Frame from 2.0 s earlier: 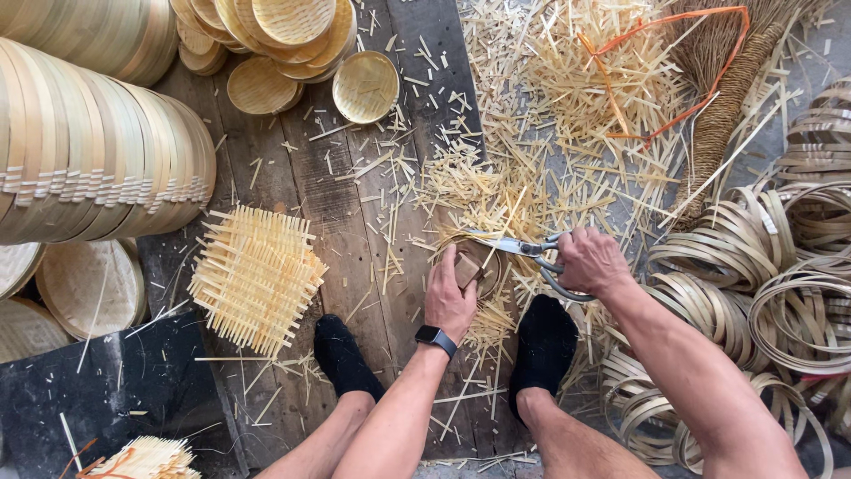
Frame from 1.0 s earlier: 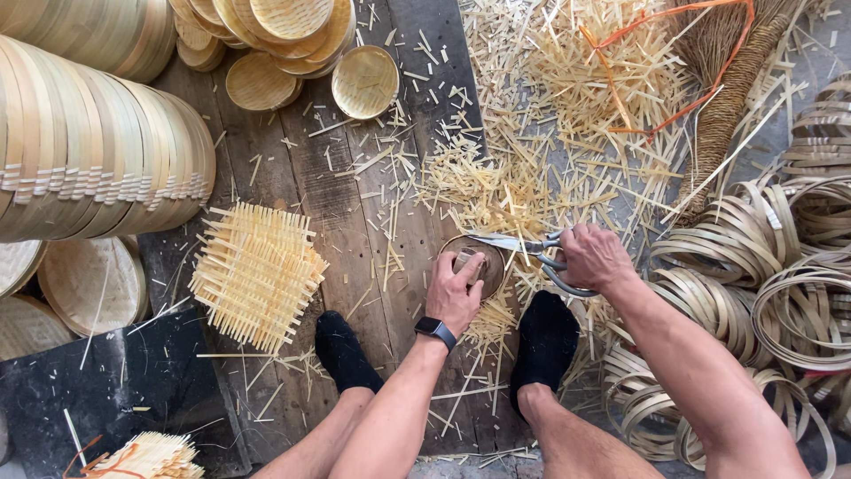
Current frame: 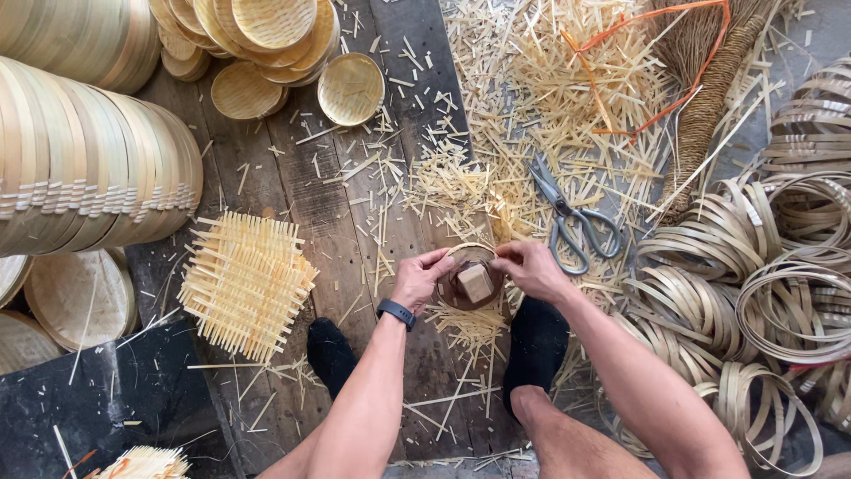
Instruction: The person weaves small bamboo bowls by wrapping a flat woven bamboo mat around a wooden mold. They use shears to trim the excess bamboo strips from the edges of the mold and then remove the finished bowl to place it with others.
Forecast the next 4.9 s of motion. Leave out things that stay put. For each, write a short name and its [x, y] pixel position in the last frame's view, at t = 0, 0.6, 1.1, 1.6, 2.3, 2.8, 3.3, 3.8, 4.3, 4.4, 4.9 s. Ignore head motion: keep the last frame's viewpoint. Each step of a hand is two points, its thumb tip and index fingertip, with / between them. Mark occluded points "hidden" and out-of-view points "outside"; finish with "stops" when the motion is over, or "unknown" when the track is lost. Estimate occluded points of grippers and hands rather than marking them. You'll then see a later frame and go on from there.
round wooden mold with square handle: [472, 279] [463, 266] [455, 273] [463, 283] [459, 287] [438, 286] [433, 270] hidden hidden hidden hidden
small woven bamboo bowl: [471, 275] [464, 269] [456, 274] [455, 275] [281, 7] stops
woven bamboo mat: hidden hidden hidden hidden hidden hidden [205, 295] [422, 267] [426, 272] [427, 271] [440, 258]
left hand: [450, 261]/[450, 250] [433, 262]/[440, 258] [438, 291]/[443, 286] [431, 262]/[439, 268] [413, 247]/[415, 263] [369, 278]/[350, 258] [248, 295]/[241, 289] [461, 324]/[462, 306] [404, 280]/[397, 270] [406, 281]/[397, 270] [408, 269]/[385, 252]
right hand: [492, 265]/[497, 253] [497, 274]/[497, 277] [484, 278]/[487, 283] [459, 297]/[476, 284] [476, 286]/[468, 279] [459, 285]/[455, 287] [463, 277]/[459, 275] [475, 265]/[466, 267] [463, 270]/[471, 258] [466, 268]/[474, 255] [694, 259]/[715, 253]

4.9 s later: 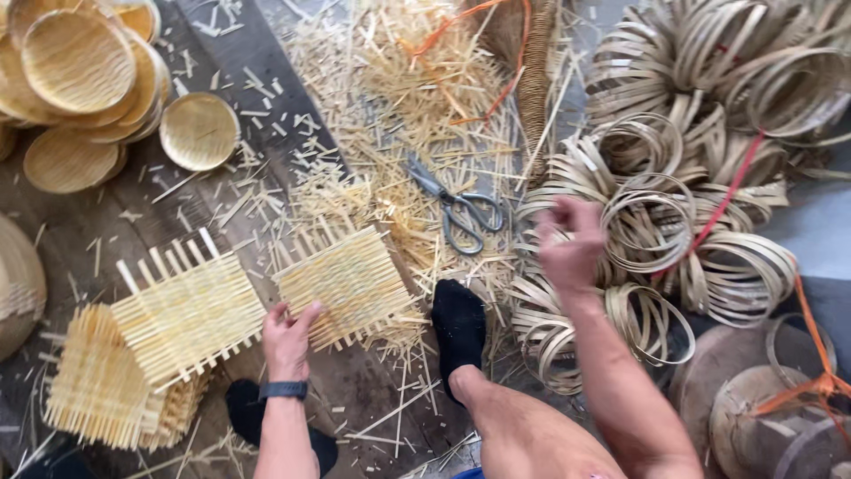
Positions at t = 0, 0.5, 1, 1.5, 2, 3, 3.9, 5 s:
thin bamboo ring: hidden [669, 241] [508, 276] [447, 322] [411, 313] [342, 304] [355, 282] [363, 284]
thin bamboo ring: hidden [667, 240] [489, 229] [486, 219] stops
left hand: [317, 308]/[289, 300] [277, 313]/[240, 311] [453, 262]/[444, 235] [389, 226]/[423, 281] [347, 264]/[395, 277] [288, 303]/[285, 305] [327, 294]/[318, 289] [332, 294]/[325, 291]
right hand: [544, 213]/[556, 203] [692, 223]/[698, 220] [498, 240]/[494, 227] [431, 286]/[409, 273] [395, 281]/[396, 257] [397, 283]/[398, 285] [377, 263]/[381, 254] [386, 268]/[395, 259]

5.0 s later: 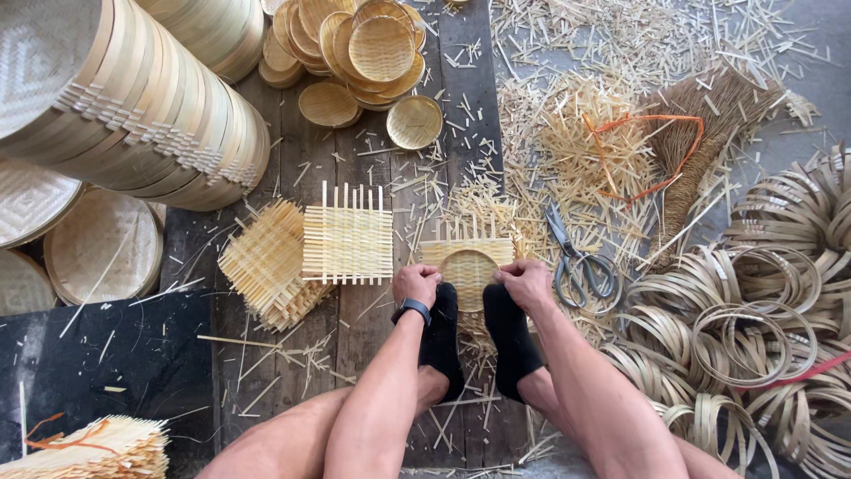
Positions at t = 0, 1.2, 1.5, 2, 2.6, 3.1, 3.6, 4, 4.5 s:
metal shears: [569, 251] [569, 251] [569, 251] [569, 251] [569, 251] [569, 251] [569, 246] [564, 277] [538, 265]
round wooden mold with square handle: hidden hidden hidden hidden [463, 273] [474, 265] [481, 260] [486, 265] [479, 263]
woven bamboo mat: [467, 270] [481, 270] [479, 272] [477, 270] [466, 275] [478, 260] [484, 256] [489, 258] [482, 256]
thin bamboo ring: [590, 283] [590, 283] [590, 283] [590, 283] [576, 273] [692, 197] [685, 193] stops
left hand: [438, 276]/[434, 270] [474, 240]/[471, 243] [471, 242]/[467, 245] [468, 246]/[468, 239] [444, 299]/[447, 295] [480, 279]/[470, 244] [478, 279]/[486, 246] [473, 276]/[489, 256] [461, 284]/[487, 260]
right hand: [496, 274]/[504, 271] [473, 299]/[466, 319] [497, 253]/[502, 263] [524, 237]/[521, 258] [559, 297]/[568, 297] [644, 234]/[663, 221] [574, 287]/[587, 270] [557, 300]/[572, 304] [527, 279]/[538, 299]

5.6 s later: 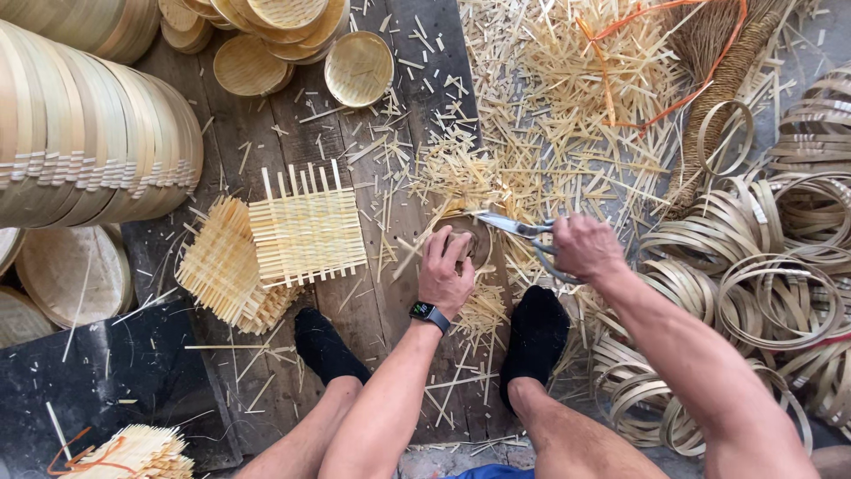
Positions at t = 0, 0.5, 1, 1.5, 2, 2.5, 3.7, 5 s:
metal shears: [529, 232] [529, 235] [527, 235] [525, 239] [527, 238] [523, 241] [514, 236] [569, 199]
round wooden mold with square handle: [461, 245] [462, 250] [458, 253] [460, 253] [459, 257] [456, 258] [459, 258] [462, 266]
woven bamboo mat: [460, 241] [461, 246] [457, 250] [460, 251] [459, 254] [456, 255] [459, 257] [462, 263]
left hand: [466, 261]/[465, 235] [464, 264]/[462, 237] [470, 262]/[459, 236] [464, 264]/[453, 235] [479, 268]/[465, 239] [472, 268]/[457, 238] [454, 280]/[470, 248] [458, 259]/[435, 226]
right hand: [558, 234]/[573, 238] [568, 236]/[574, 235] [555, 238]/[571, 237] [562, 247]/[570, 238] [557, 243]/[570, 239] [540, 256]/[563, 236] [553, 242]/[560, 236] [576, 241]/[605, 214]

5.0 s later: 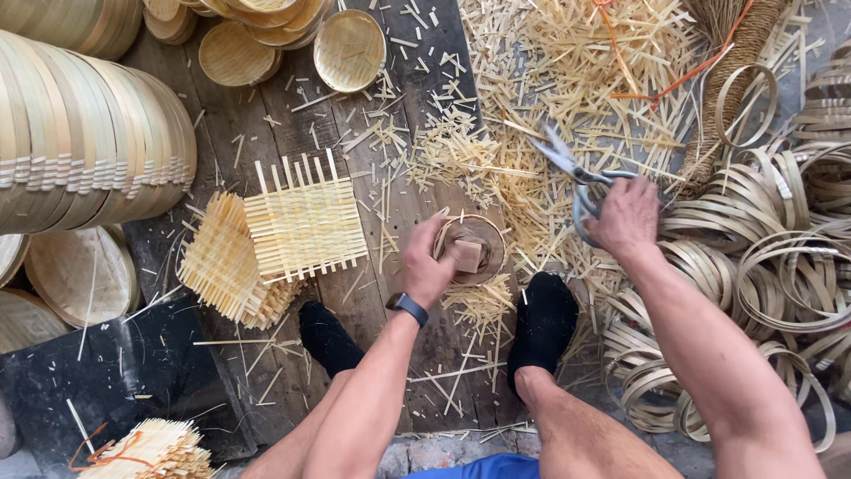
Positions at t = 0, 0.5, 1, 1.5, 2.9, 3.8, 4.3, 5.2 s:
woven bamboo mat: [469, 249] [479, 260] [480, 252] [479, 242] outside stops
woven bamboo mat: [306, 225] [306, 225] [306, 225] [306, 225] [306, 225] [445, 240] [452, 239] [456, 232]
thin bamboo ring: [469, 249] [479, 260] [480, 252] [479, 242] outside stops
thin bamboo ring: [747, 105] [747, 105] [747, 105] [747, 105] [747, 105] [747, 105] [747, 105] [772, 95]
left hand: [465, 245]/[441, 212] [460, 244]/[454, 235] [456, 262]/[466, 261] [465, 264]/[463, 249] [425, 246]/[405, 234] [455, 281]/[455, 277] [423, 250]/[415, 236] [413, 243]/[383, 230]
right hand: [590, 222]/[621, 192] [508, 236]/[507, 237] [509, 251]/[512, 260] [506, 246]/[506, 256] [481, 254]/[480, 258] [487, 249]/[491, 242] [489, 243]/[493, 234] [721, 138]/[733, 125]

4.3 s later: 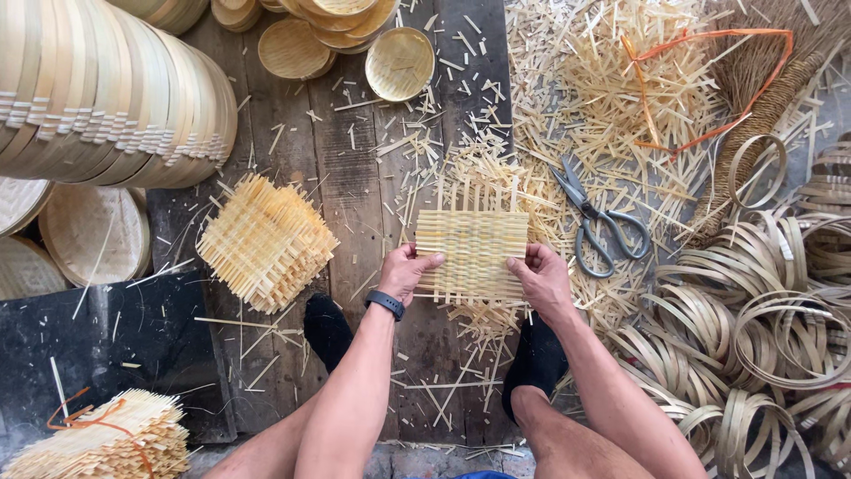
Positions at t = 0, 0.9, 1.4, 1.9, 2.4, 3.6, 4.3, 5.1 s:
thin bamboo ring: [758, 170] [789, 162] [691, 215] [548, 292] [514, 316] [462, 282] [480, 251] [480, 255]
left hand: [442, 257]/[435, 243] [434, 249]/[405, 233] [458, 220]/[452, 207] [507, 241]/[512, 249] [463, 220]/[477, 271] [448, 228]/[434, 254] [449, 244]/[445, 239] [448, 248]/[442, 239]
right hand: [508, 260]/[512, 252] [733, 194]/[745, 185] [625, 199]/[624, 201] [528, 261]/[525, 240] [501, 273]/[487, 258] [507, 231]/[507, 268] [518, 244]/[523, 240] [514, 245]/[519, 240]

